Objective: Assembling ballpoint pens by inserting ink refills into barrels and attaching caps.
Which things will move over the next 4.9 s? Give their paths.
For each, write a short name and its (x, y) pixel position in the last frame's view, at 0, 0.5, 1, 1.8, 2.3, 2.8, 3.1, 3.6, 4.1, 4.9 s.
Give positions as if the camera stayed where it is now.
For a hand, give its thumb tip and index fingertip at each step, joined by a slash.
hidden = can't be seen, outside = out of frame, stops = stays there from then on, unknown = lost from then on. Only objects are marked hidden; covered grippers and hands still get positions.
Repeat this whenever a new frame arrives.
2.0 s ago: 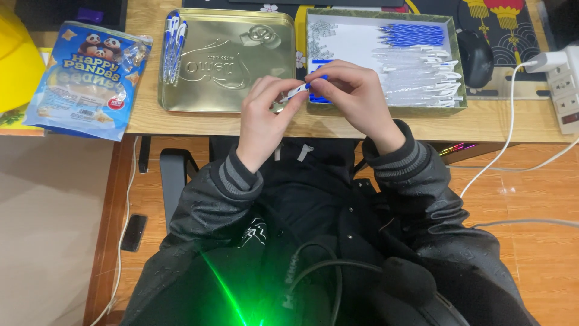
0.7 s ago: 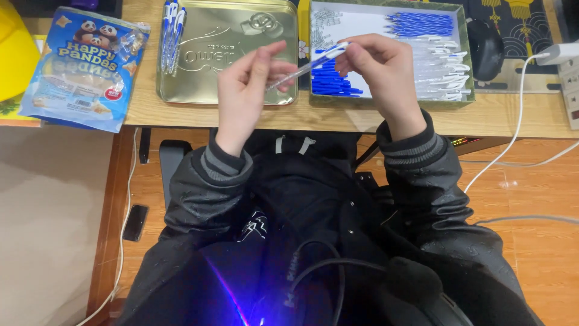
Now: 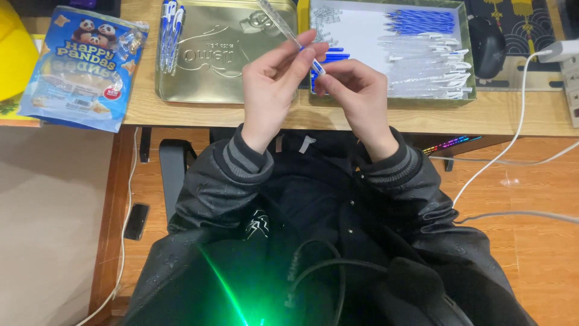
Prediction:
clear pen barrel: (283, 26) (280, 28) (279, 30) (271, 32) (265, 39) (266, 43) (265, 41) (308, 118) (287, 203) (301, 180)
white pen cap with clip: (317, 67) (315, 68) (318, 68) (322, 70) (326, 81) (327, 85) (326, 85) (382, 213) (385, 242) (390, 295)
blue pen plunger tube: (304, 52) (301, 51) (302, 52) (308, 57) (308, 68) (309, 72) (309, 71) (360, 181) (344, 301) (363, 262)
left hand: (312, 55)/(316, 33) (306, 54)/(312, 33) (306, 56)/(313, 33) (304, 60)/(315, 31) (303, 73)/(319, 44) (303, 77)/(322, 48) (303, 74)/(321, 47) (341, 175)/(349, 168) (323, 279)/(327, 283) (342, 257)/(348, 248)
right hand: (320, 77)/(318, 72) (321, 80)/(316, 83) (326, 78)/(320, 80) (333, 79)/(335, 74) (337, 90)/(342, 85) (336, 92)/(342, 90) (337, 91)/(344, 89) (352, 220)/(406, 189) (409, 236)/(474, 178) (450, 247)/(465, 192)

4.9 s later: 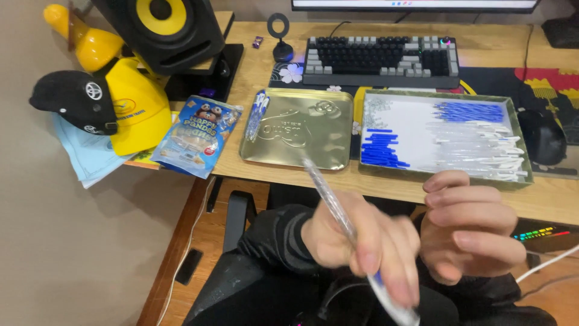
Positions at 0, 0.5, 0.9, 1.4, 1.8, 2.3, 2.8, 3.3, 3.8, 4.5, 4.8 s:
clear pen barrel: (335, 208) (354, 188) (334, 256) (333, 280) (335, 280) (329, 274) (330, 275) (328, 272) (322, 268) (314, 263) (329, 258)
white pen cap with clip: (396, 306) (384, 198) (345, 257) (348, 282) (351, 283) (348, 278) (350, 279) hidden hidden hidden (373, 275)
blue pen plunger tube: (376, 276) (373, 195) hidden hidden hidden hidden hidden hidden hidden (338, 265) (355, 267)
left hand: (359, 267)/(367, 266) (354, 226)/(362, 214) (340, 259)/(339, 261) (342, 286)/(328, 287) (346, 289)/(331, 288) (335, 280)/(331, 279) (343, 284)/(330, 279) (335, 276)/(330, 277) (341, 281)/(337, 277) (324, 266)/(320, 266) (346, 267)/(339, 262)
right hand: (454, 282)/(467, 239) (380, 202)/(387, 197) (342, 256)/(353, 258) (344, 289)/(357, 288) (348, 289)/(366, 292) (345, 280)/(359, 278) (349, 285)/(364, 286) (339, 276)/(354, 278) (348, 278)/(365, 282) (372, 279)/(392, 288) (359, 275)/(365, 277)

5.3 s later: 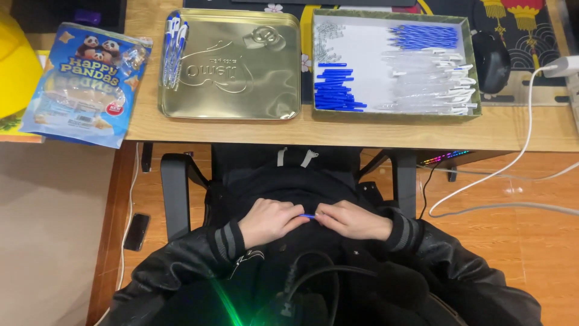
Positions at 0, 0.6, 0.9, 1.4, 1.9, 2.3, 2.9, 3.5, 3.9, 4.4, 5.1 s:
clear pen barrel: (286, 216) (288, 216) (290, 215) (285, 119) (277, 101) (263, 80) (221, 45) (223, 67) (248, 81) (261, 80) (292, 88)
white pen cap with clip: (321, 216) (332, 219) (336, 217) (357, 110) (345, 93) (352, 70) hidden hidden hidden hidden hidden
blue pen plunger tube: (308, 216) (311, 219) (313, 217) (321, 114) (309, 97) (317, 72) (268, 91) (294, 61) (357, 78) (365, 87) (356, 103)
left hand: (306, 218)/(294, 219) (303, 223)/(295, 220) (306, 222)/(294, 219) (306, 123)/(310, 110) (301, 97)/(295, 94) (273, 79)/(272, 78) (222, 38)/(216, 6) (218, 37)/(213, 22) (252, 60)/(255, 46) (265, 57)/(266, 45) (304, 78)/(309, 65)
right hand: (318, 218)/(325, 224) (320, 221)/(329, 228) (324, 221)/(335, 226) (341, 106)/(342, 121) (326, 94)/(337, 109) (330, 71)/(344, 88) (289, 70)/(281, 63) (301, 61)/(309, 69) (360, 76)/(362, 79) (374, 86)/(373, 91) (343, 67)/(320, 60)

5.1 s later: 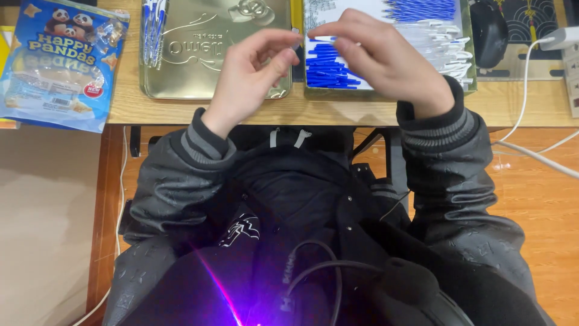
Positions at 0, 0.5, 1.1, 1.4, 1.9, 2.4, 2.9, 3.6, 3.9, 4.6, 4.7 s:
clear pen barrel: (282, 65) (282, 78) (277, 71) (277, 72) (278, 68) (278, 55) (273, 55) (294, 64) (294, 79) (277, 89) (280, 88)
white pen cap with clip: hidden (314, 63) (311, 52) (309, 56) (303, 55) (307, 44) (301, 45) (329, 56) (319, 69) (301, 76) (304, 73)
left hand: (294, 54)/(300, 39) (307, 75)/(314, 55) (298, 64)/(305, 46) (296, 68)/(298, 36) (292, 63)/(303, 32) (303, 55)/(292, 61) (292, 48)/(290, 53) (318, 58)/(297, 62) (319, 75)/(296, 86) (296, 88)/(303, 74) (297, 85)/(307, 71)
right hand: (336, 41)/(311, 33) (322, 60)/(317, 55) (322, 51)/(314, 50) (319, 55)/(313, 48) (315, 51)/(311, 48) (320, 42)/(315, 51) (312, 41)/(311, 52) (330, 18)/(345, 65) (336, 27)/(350, 71) outside/(435, 11) (420, 4)/(427, 9)

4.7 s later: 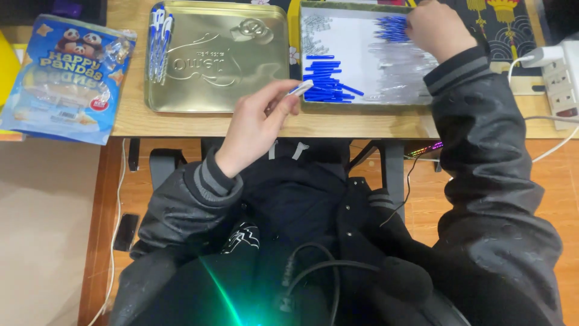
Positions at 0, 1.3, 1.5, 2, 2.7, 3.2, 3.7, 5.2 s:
clear pen barrel: (279, 101) (290, 112) (291, 112) (291, 111) (291, 112) (292, 109) (297, 95) (305, 93)
white pen cap with clip: (301, 88) hidden hidden hidden hidden hidden (317, 79) (322, 80)
blue pen plunger tube: (351, 90) hidden hidden hidden (344, 85) (358, 70) (353, 73) (344, 57)
blue ink refill: hidden (349, 68) (348, 67) (297, 105) (291, 112) (292, 109) (297, 95) hidden
left hand: (295, 99)/(304, 86) (311, 103)/(315, 93) (311, 103)/(312, 97) (307, 104)/(310, 97) (309, 105)/(314, 95) (307, 102)/(314, 96) (323, 87)/(331, 64) (324, 86)/(330, 68)
right hand: (407, 26)/(414, 30) (336, 78)/(330, 74) (331, 76)/(324, 75) (323, 86)/(320, 76) (345, 87)/(348, 85) (351, 69)/(341, 63) (348, 73)/(341, 67) (336, 61)/(337, 46)

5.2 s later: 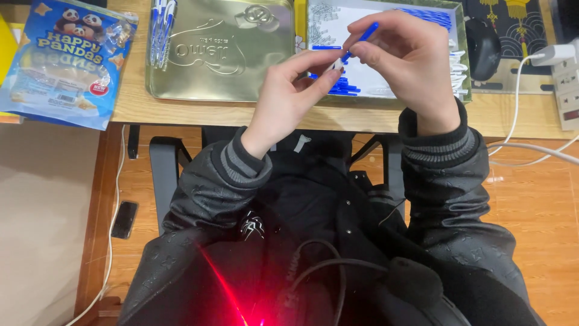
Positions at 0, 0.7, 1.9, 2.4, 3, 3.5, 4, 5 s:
clear pen barrel: (317, 80) (320, 80) (291, 93) (275, 84) hidden hidden hidden (170, 37)
white pen cap with clip: (336, 66) (339, 65) (303, 52) (280, 43) (214, 18) (191, 9) (179, 2) (180, 7)
blue pen plunger tube: (360, 42) (352, 49) (298, 40) (277, 29) hidden hidden hidden (182, 1)
blue ink refill: hidden hidden (291, 93) (275, 84) hidden hidden hidden (170, 37)
left hand: (338, 73)/(344, 54) (339, 75)/(343, 55) (298, 56)/(302, 26) (275, 46)/(270, 10) unknown
right hand: (351, 46)/(353, 30) (356, 48)/(350, 30) (357, 70)/(343, 78) (355, 74)/(343, 83) (370, 72)/(356, 83) (413, 51)/(403, 71) (449, 32)/(437, 34) (397, 36)/(400, 31)

